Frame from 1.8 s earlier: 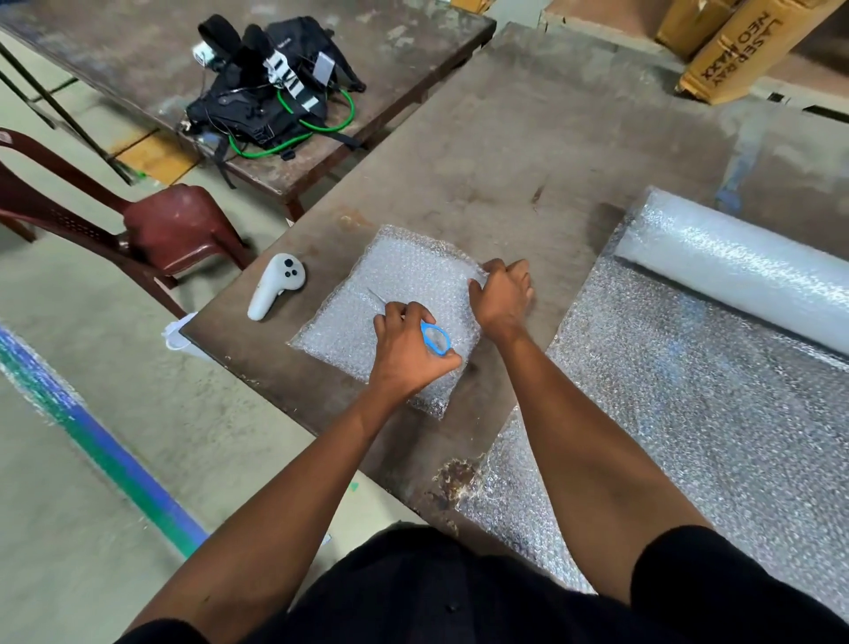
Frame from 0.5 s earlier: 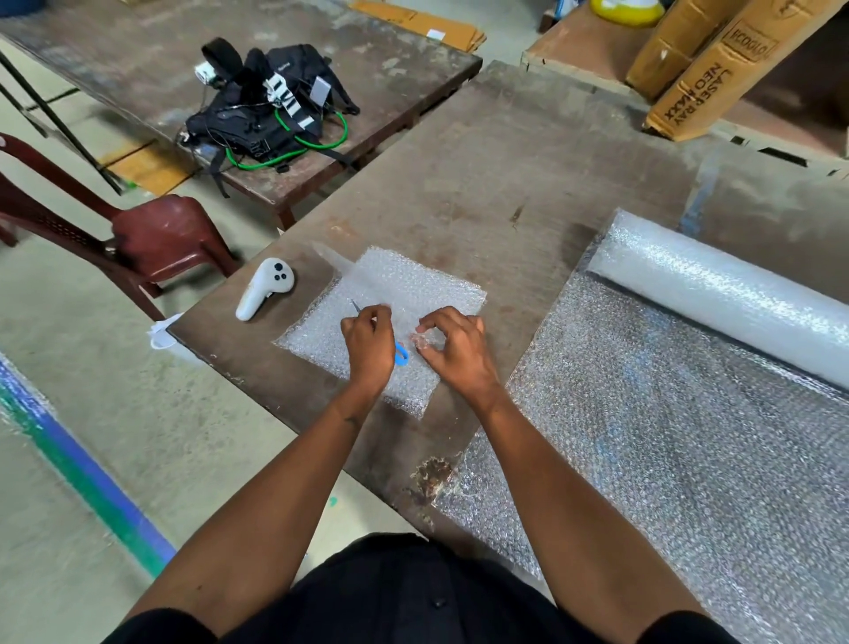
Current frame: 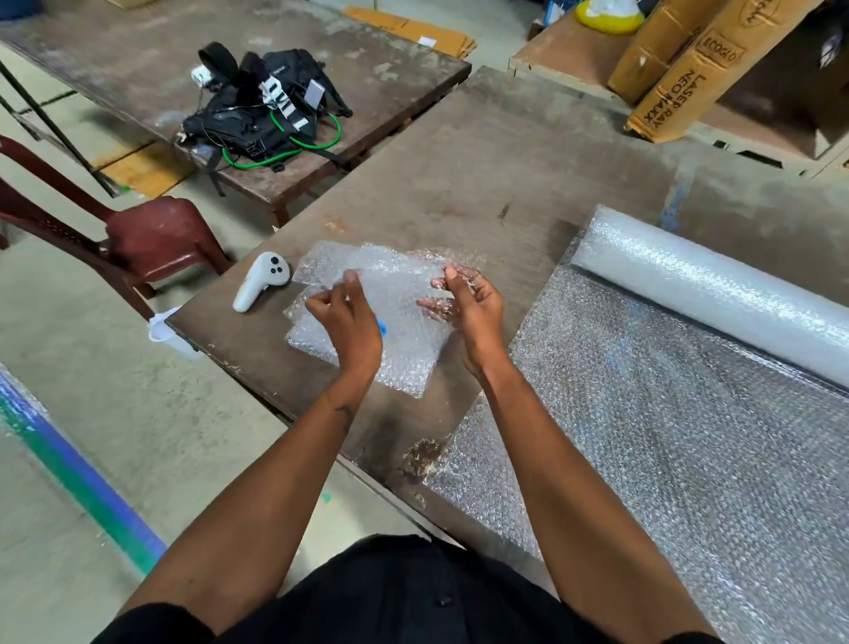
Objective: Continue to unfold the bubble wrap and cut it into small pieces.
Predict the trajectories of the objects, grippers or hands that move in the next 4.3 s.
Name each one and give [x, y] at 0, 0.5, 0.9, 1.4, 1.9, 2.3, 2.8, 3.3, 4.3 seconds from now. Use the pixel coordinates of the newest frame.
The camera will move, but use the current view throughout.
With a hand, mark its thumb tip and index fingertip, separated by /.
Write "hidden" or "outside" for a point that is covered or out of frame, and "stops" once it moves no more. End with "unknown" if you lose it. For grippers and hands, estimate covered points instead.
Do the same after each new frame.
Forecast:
blue-handled scissors: [381, 327] [417, 357] [450, 386] [677, 509] outside outside outside outside hidden
small square bubble wrap piece: [389, 303] [423, 354] [526, 413] [701, 554] outside outside outside outside outside
left hand: [353, 273]/[366, 290] [385, 286]/[356, 277] [487, 350]/[474, 354] [771, 490]/[726, 485] outside outside outside outside outside
right hand: [449, 274]/[444, 273] [490, 293]/[482, 296] [610, 368]/[590, 375] [792, 565]/[769, 563] outside outside outside outside outside

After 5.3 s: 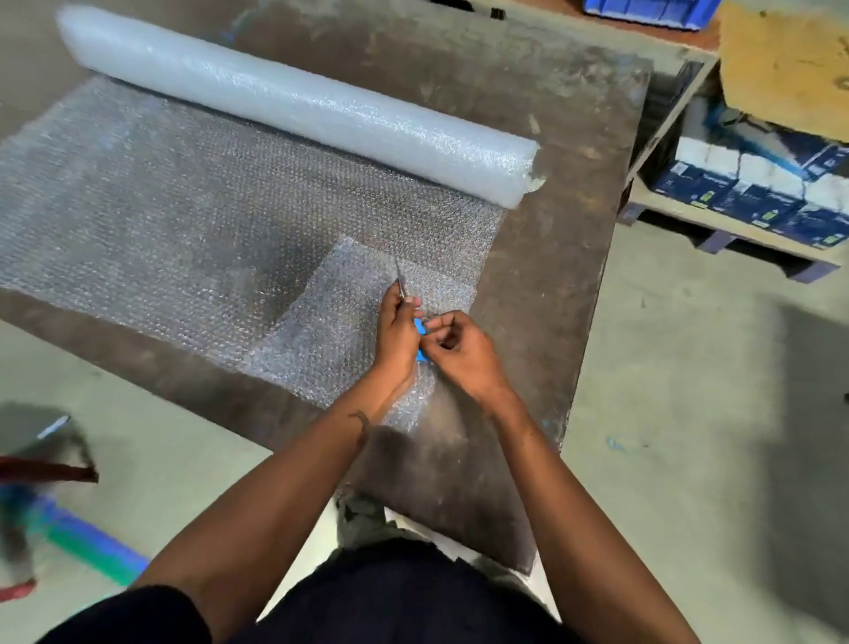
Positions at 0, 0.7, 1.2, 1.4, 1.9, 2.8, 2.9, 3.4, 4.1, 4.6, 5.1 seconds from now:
blue-handled scissors: [415, 324] [450, 334] [471, 285] [488, 274] [521, 289] [518, 289] [518, 290] [515, 290] [498, 279] [497, 278] [487, 276]
small square bubble wrap piece: [356, 329] [356, 329] [356, 329] [369, 333] [372, 333] stops
left hand: [413, 308]/[409, 287] [429, 311]/[423, 302] [452, 291]/[446, 279] [477, 301]/[466, 282] [472, 289]/[468, 296] [474, 294]/[473, 295] [473, 294]/[475, 295] [466, 291]/[463, 291] [467, 288]/[454, 280] [462, 289]/[454, 293] [456, 291]/[455, 291]
right hand: [424, 348]/[429, 336] [454, 337]/[458, 348] [461, 282]/[473, 304] [481, 269]/[492, 299] [512, 282]/[537, 313] [509, 286]/[530, 312] [509, 287]/[530, 311] [507, 290]/[529, 312] [493, 275]/[510, 299] [490, 277]/[512, 300] [478, 271]/[501, 299]

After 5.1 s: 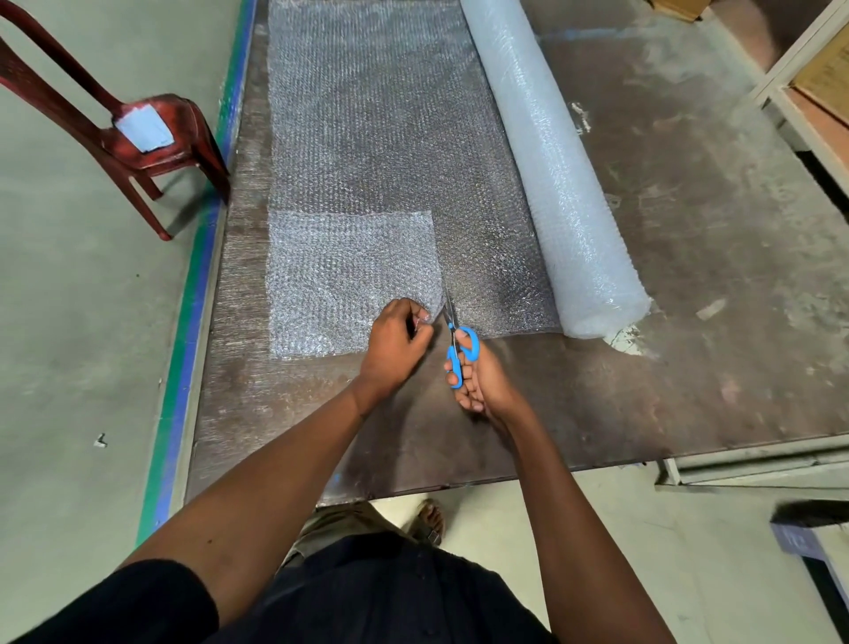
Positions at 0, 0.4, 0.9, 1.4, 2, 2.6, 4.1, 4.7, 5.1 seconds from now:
blue-handled scissors: [459, 343] [453, 333] [453, 323] [448, 312] [448, 301] [445, 286] stops
left hand: [426, 323]/[422, 322] [422, 324]/[420, 321] [425, 324]/[422, 324] [422, 325]/[420, 324] [422, 325]/[420, 326] [421, 326]/[421, 326] [420, 270]/[406, 235] [426, 272]/[415, 252] [428, 247]/[411, 254]
right hand: [456, 331]/[446, 371] [450, 328]/[443, 357] [452, 309]/[440, 347] [446, 304]/[437, 335] [445, 291]/[436, 325] [442, 274]/[434, 311] [438, 265]/[432, 303] stops

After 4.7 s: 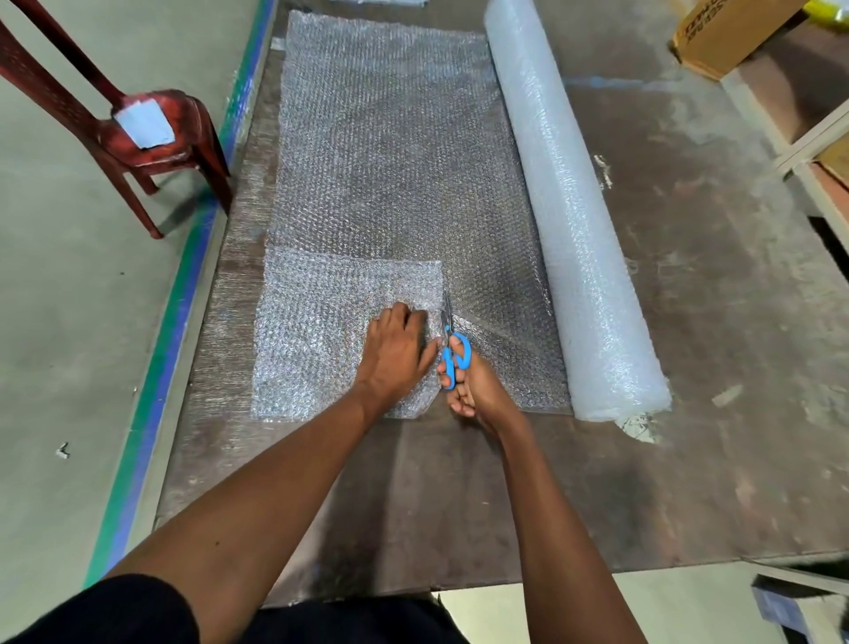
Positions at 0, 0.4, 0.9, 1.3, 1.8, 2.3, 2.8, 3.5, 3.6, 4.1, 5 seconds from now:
blue-handled scissors: [454, 347] [450, 347] [446, 349] [449, 346] [447, 347] [450, 347] [451, 346] [448, 346] [449, 343] [446, 332] [443, 307]
left hand: [433, 333]/[422, 309] [437, 306]/[418, 310] [426, 310]/[417, 309] [420, 311]/[431, 296] [433, 309]/[421, 309] [427, 304]/[443, 283] [430, 302]/[426, 284] [427, 310]/[425, 294] stops
right hand: [451, 336]/[438, 373] [448, 335]/[435, 371] [444, 344]/[431, 374] [447, 338]/[433, 373] [449, 340]/[431, 372] [449, 339]/[435, 369] [449, 339]/[435, 370] [443, 341]/[437, 368] [442, 338]/[436, 367] [438, 328]/[436, 360] [438, 300]/[429, 330]

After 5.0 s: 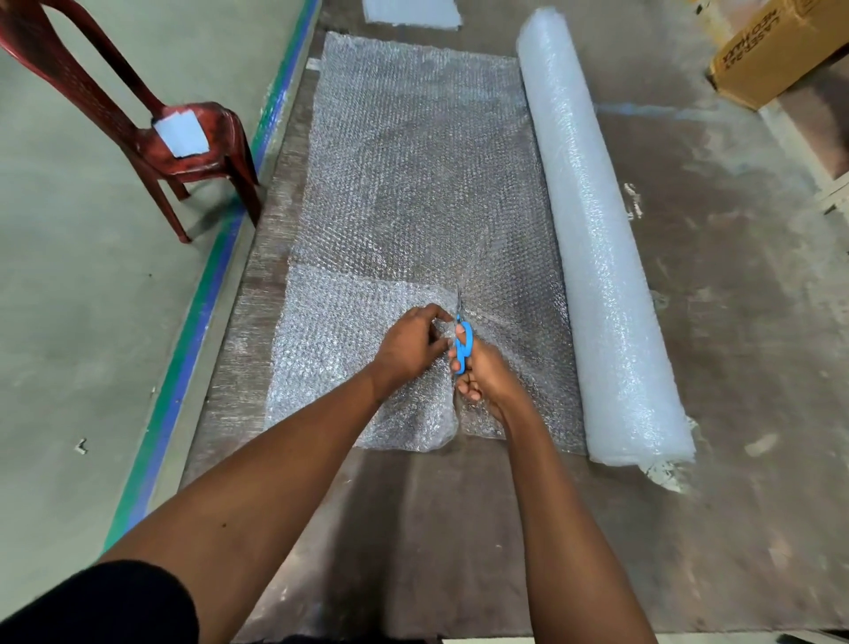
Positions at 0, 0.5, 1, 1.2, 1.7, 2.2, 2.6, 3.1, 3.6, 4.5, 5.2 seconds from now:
blue-handled scissors: [463, 336] [464, 323] [464, 317] [460, 304] [459, 287] [452, 278] [454, 266] [454, 260] [448, 240] [441, 213] [437, 206]
small square bubble wrap piece: [363, 356] [376, 377] stops
left hand: [446, 342]/[447, 322] [431, 301]/[438, 257] [418, 316]/[432, 277] [418, 318]/[433, 283] [401, 309]/[430, 262] [379, 298]/[415, 258] [376, 298]/[414, 257] [377, 298]/[414, 256] [378, 292]/[414, 257] [376, 216]/[407, 195] [366, 226]/[404, 198]
right hand: [458, 328]/[448, 359] [463, 314]/[454, 347] [461, 308]/[452, 335] [460, 299]/[450, 327] [457, 284]/[449, 309] [449, 275]/[443, 301] [456, 267]/[445, 288] [453, 257]/[444, 283] [450, 236]/[437, 259] [443, 210]/[428, 233] [438, 201]/[425, 222]

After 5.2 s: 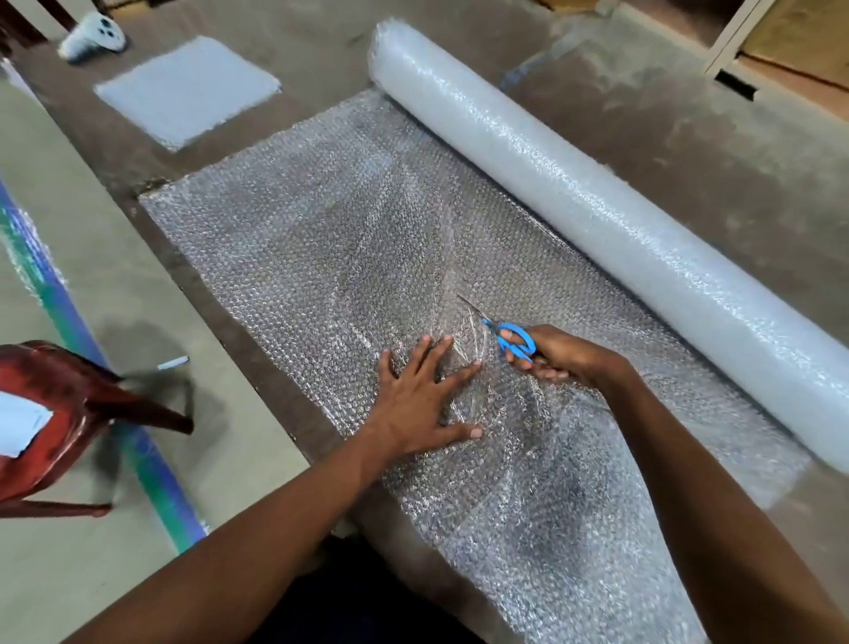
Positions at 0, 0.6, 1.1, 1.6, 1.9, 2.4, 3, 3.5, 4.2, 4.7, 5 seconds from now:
blue-handled scissors: [505, 333] [491, 320] [482, 314] [460, 301] [452, 288] [433, 271] [398, 238] [384, 228] [359, 205] [339, 187] [334, 178]
left hand: [482, 427]/[476, 357] [450, 370]/[458, 320] [439, 369]/[447, 319] [432, 373]/[443, 323] [431, 371]/[444, 323] [430, 372]/[443, 326] [411, 369]/[433, 328] [345, 276]/[351, 228] [342, 279]/[352, 234] [324, 254]/[344, 233] [309, 223]/[307, 183]
right hand: [504, 329]/[506, 358] [492, 317]/[496, 343] [484, 311]/[484, 337] [457, 294]/[462, 324] [449, 286]/[454, 311] [429, 266]/[434, 295] [391, 235]/[401, 264] [379, 227]/[388, 252] [351, 200]/[361, 228] [333, 182]/[343, 211] [327, 174]/[338, 203]

